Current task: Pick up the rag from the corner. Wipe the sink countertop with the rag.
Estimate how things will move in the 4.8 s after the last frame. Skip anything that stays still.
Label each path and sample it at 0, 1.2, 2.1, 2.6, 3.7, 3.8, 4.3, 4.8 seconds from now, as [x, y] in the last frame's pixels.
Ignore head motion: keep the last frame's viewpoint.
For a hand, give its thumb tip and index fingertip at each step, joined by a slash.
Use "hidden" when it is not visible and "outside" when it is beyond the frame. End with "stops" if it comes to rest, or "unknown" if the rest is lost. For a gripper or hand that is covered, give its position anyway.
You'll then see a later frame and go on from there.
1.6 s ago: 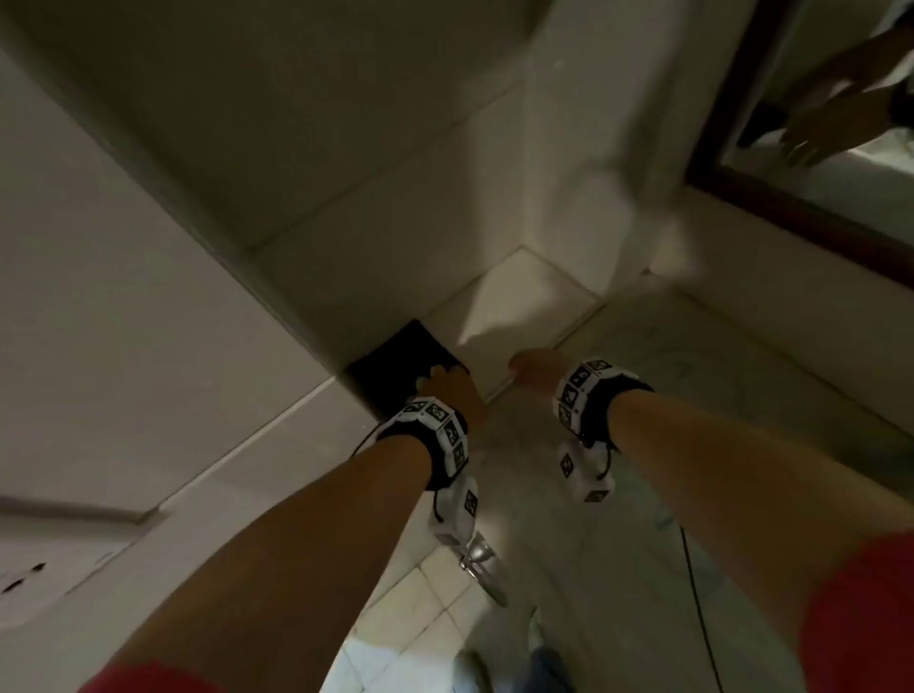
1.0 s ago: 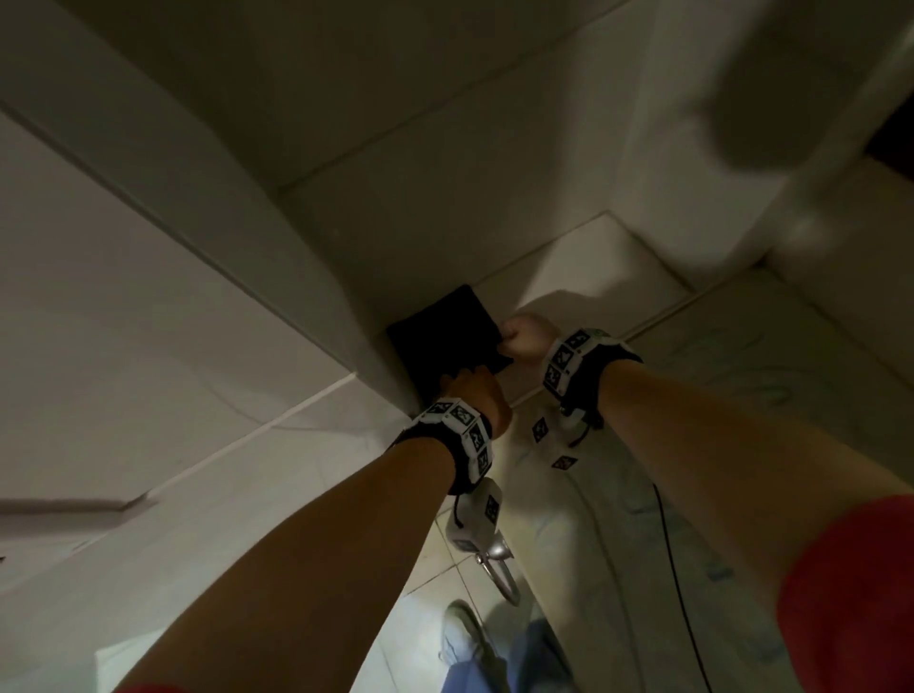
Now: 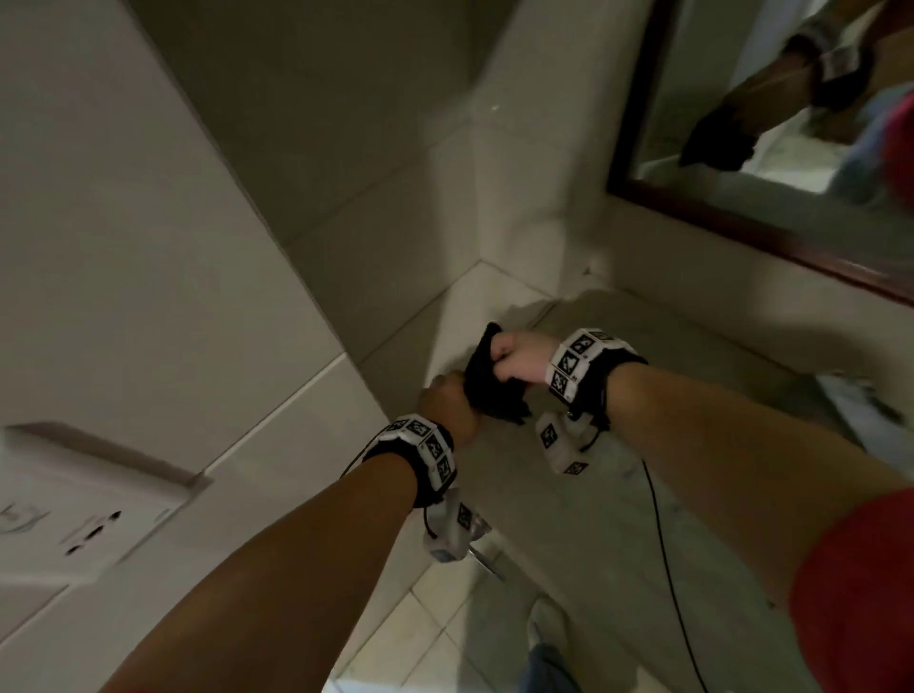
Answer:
black folded rag: [491, 380] outside outside outside outside outside outside outside
left hand: [482, 403]/[466, 387] outside outside outside outside outside outside outside
right hand: [497, 375]/[492, 367] outside outside outside outside outside outside outside

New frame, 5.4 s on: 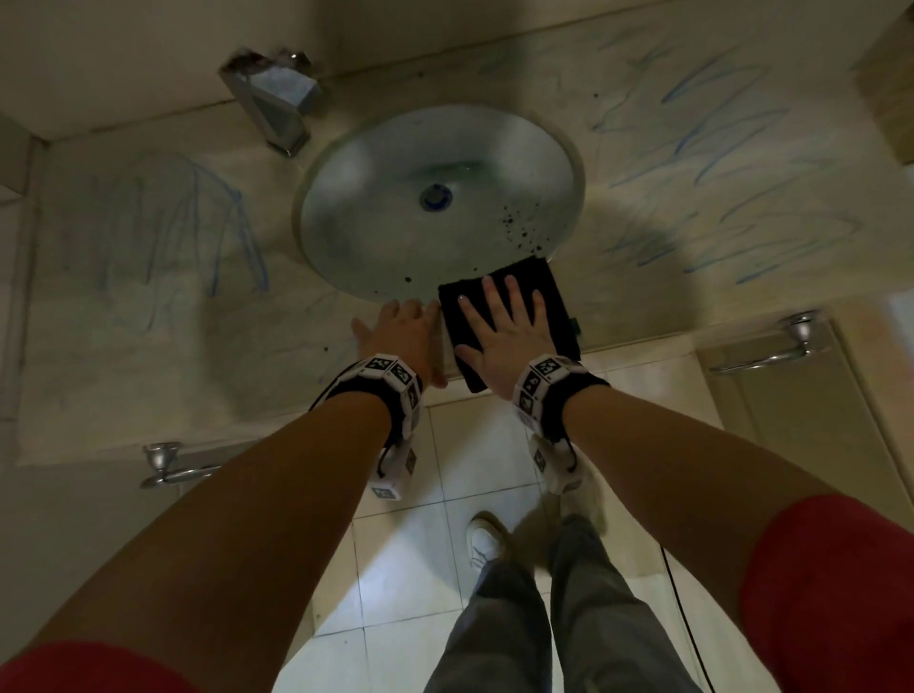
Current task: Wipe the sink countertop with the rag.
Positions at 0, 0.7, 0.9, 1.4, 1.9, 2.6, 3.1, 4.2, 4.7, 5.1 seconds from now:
black folded rag: [507, 321] [553, 319] [513, 335] [518, 333] [513, 322] [681, 294] [649, 296] [593, 246] [630, 298] [732, 287]
left hand: [447, 382]/[434, 297] [446, 384]/[433, 302] [448, 382]/[435, 300] [447, 383]/[433, 299] [444, 383]/[433, 297] [565, 349]/[525, 285] [559, 351]/[522, 284] [558, 348]/[520, 284] [556, 346]/[521, 285] [619, 308]/[567, 270]
right hand: [456, 346]/[464, 295] [499, 335]/[512, 288] [466, 362]/[475, 312] [476, 371]/[479, 322] [472, 348]/[468, 301] [644, 323]/[631, 277] [614, 332]/[592, 292] [554, 279]/[541, 237] [592, 336]/[574, 291] [690, 317]/[679, 269]

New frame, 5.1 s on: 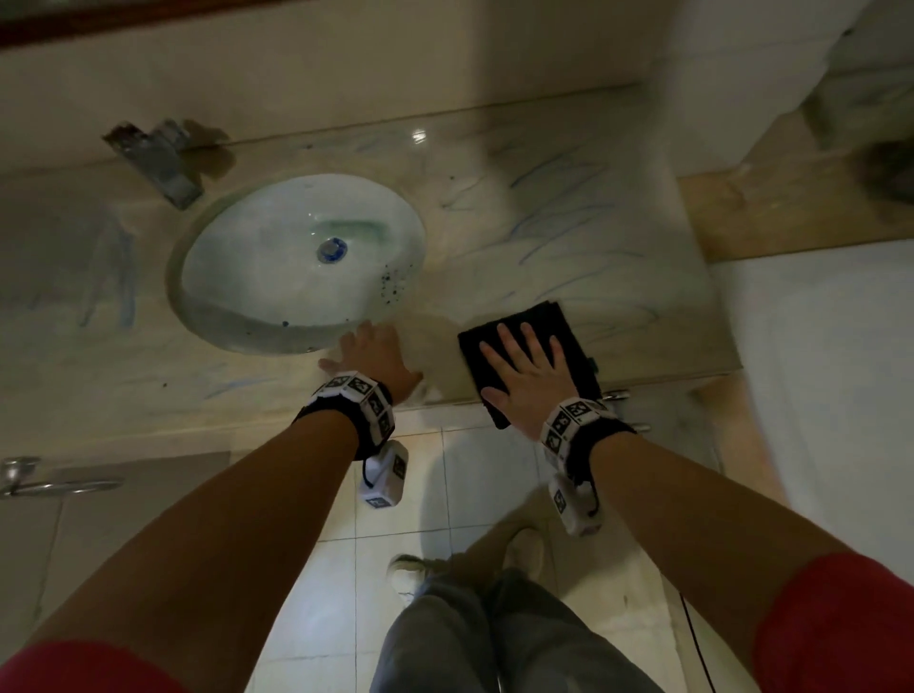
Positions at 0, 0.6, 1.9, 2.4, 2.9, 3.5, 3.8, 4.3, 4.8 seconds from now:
black folded rag: [526, 363] [658, 352] [513, 365] [635, 359] [695, 343] [526, 356] [537, 360] [488, 290] [529, 351]
left hand: [425, 372]/[391, 333] [441, 378]/[417, 329] [442, 379]/[419, 324] [444, 379]/[419, 325] [439, 359]/[408, 321] [440, 357]/[407, 311] stops
right hand: [483, 387]/[485, 342] [606, 355]/[624, 318] [469, 383]/[473, 340] [587, 360]/[602, 323] [646, 337]/[674, 308] [486, 377]/[481, 336] [504, 385]/[492, 351] [458, 312]/[446, 281] [507, 363]/[500, 331]

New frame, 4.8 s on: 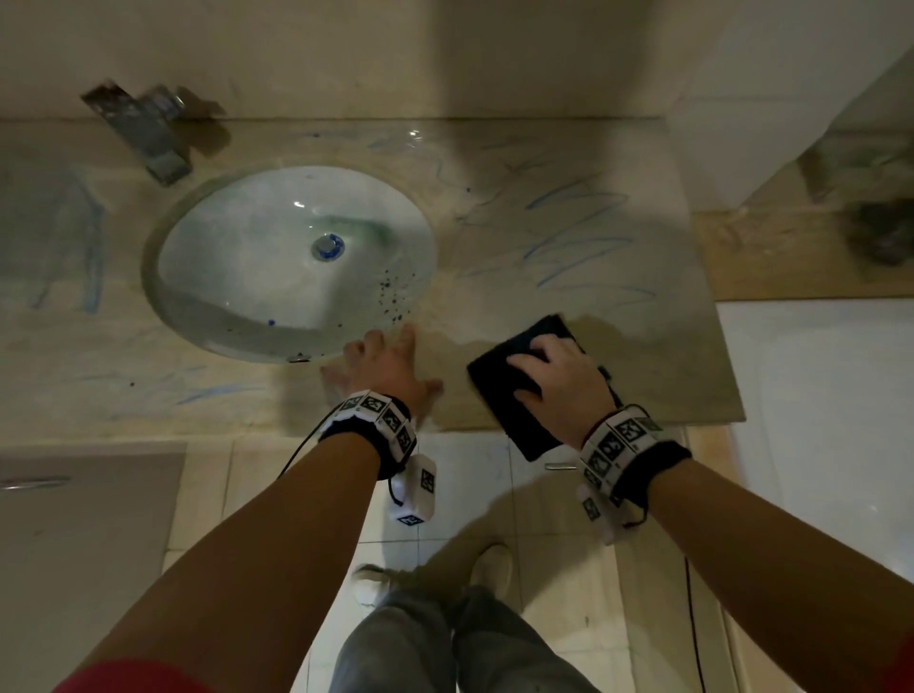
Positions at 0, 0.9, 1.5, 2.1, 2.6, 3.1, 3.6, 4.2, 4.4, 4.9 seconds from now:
black folded rag: [540, 384] [465, 314] [500, 337] [541, 356] [656, 363] [683, 331] [602, 313] [642, 317] [569, 307] [587, 307]
left hand: [442, 381]/[410, 326] [440, 377]/[408, 323] [441, 375]/[408, 319] [444, 381]/[410, 330] [435, 307]/[421, 279] [446, 303]/[429, 292] stops
right hand: [515, 396]/[510, 360] [434, 333]/[425, 295] [469, 348]/[469, 306] [506, 363]/[517, 321] [620, 349]/[658, 323] [657, 316]/[693, 298] [576, 306]/[595, 280] [618, 305]/[634, 281] [543, 302]/[552, 277] [560, 301]/[569, 274]

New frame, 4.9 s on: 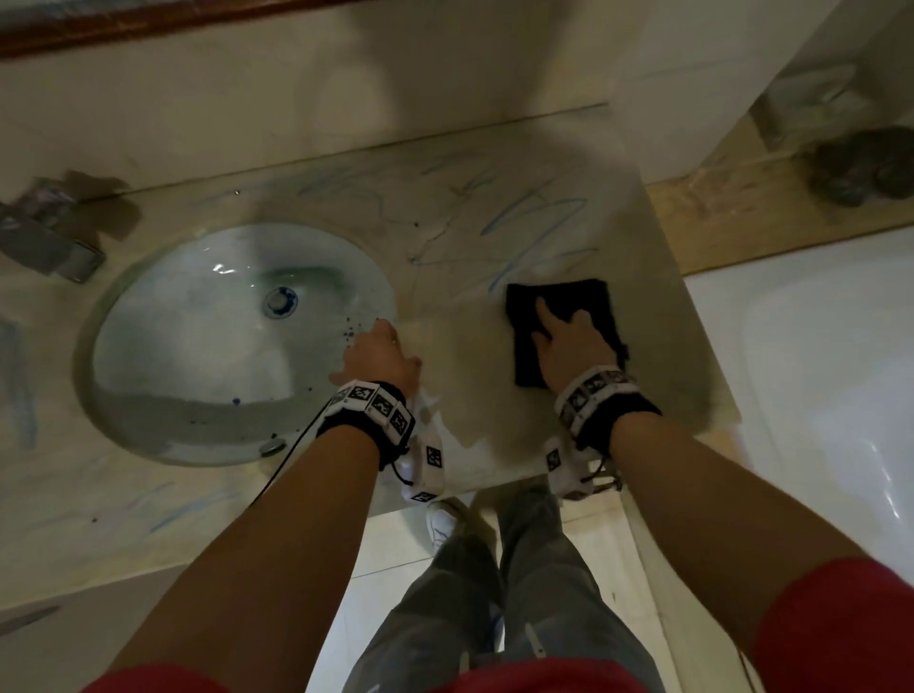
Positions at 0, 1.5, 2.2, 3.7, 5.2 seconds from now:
black folded rag: [564, 333] [619, 322] [561, 306] [615, 275] [440, 391]
left hand: [418, 358]/[396, 345] [403, 347]/[395, 341] [405, 344]/[401, 341] [409, 348]/[395, 349] [360, 408]/[370, 395]
right hand: [534, 332]/[539, 299] [591, 316]/[602, 281] [537, 311]/[527, 283] [586, 275]/[586, 240] [416, 416]/[391, 383]

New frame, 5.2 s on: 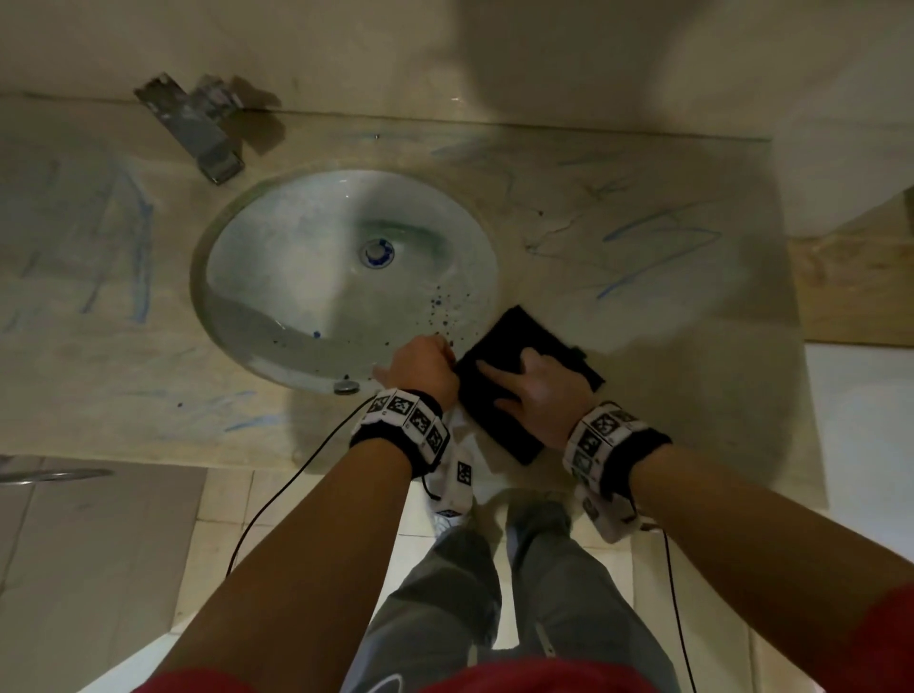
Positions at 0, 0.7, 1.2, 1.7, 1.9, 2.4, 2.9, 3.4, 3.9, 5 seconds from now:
black folded rag: [524, 383] [550, 348] [622, 336] [622, 310] [620, 335] [600, 296] [617, 314] [694, 305] [698, 299] [720, 275]
left hand: [442, 376]/[455, 366] [466, 355]/[470, 343] [491, 334]/[487, 332] [487, 338]/[485, 331] [487, 338]/[493, 326] [500, 321]/[498, 309] [517, 305]/[505, 290] [538, 292]/[502, 270] stops
right hand: [494, 400]/[478, 361] [519, 347]/[519, 309] [594, 334]/[596, 297] [592, 315]/[588, 278] [591, 339]/[579, 302] [573, 302]/[564, 267] [587, 318]/[587, 286] [665, 300]/[678, 271] [666, 296]/[675, 264] [686, 275]/[698, 244]

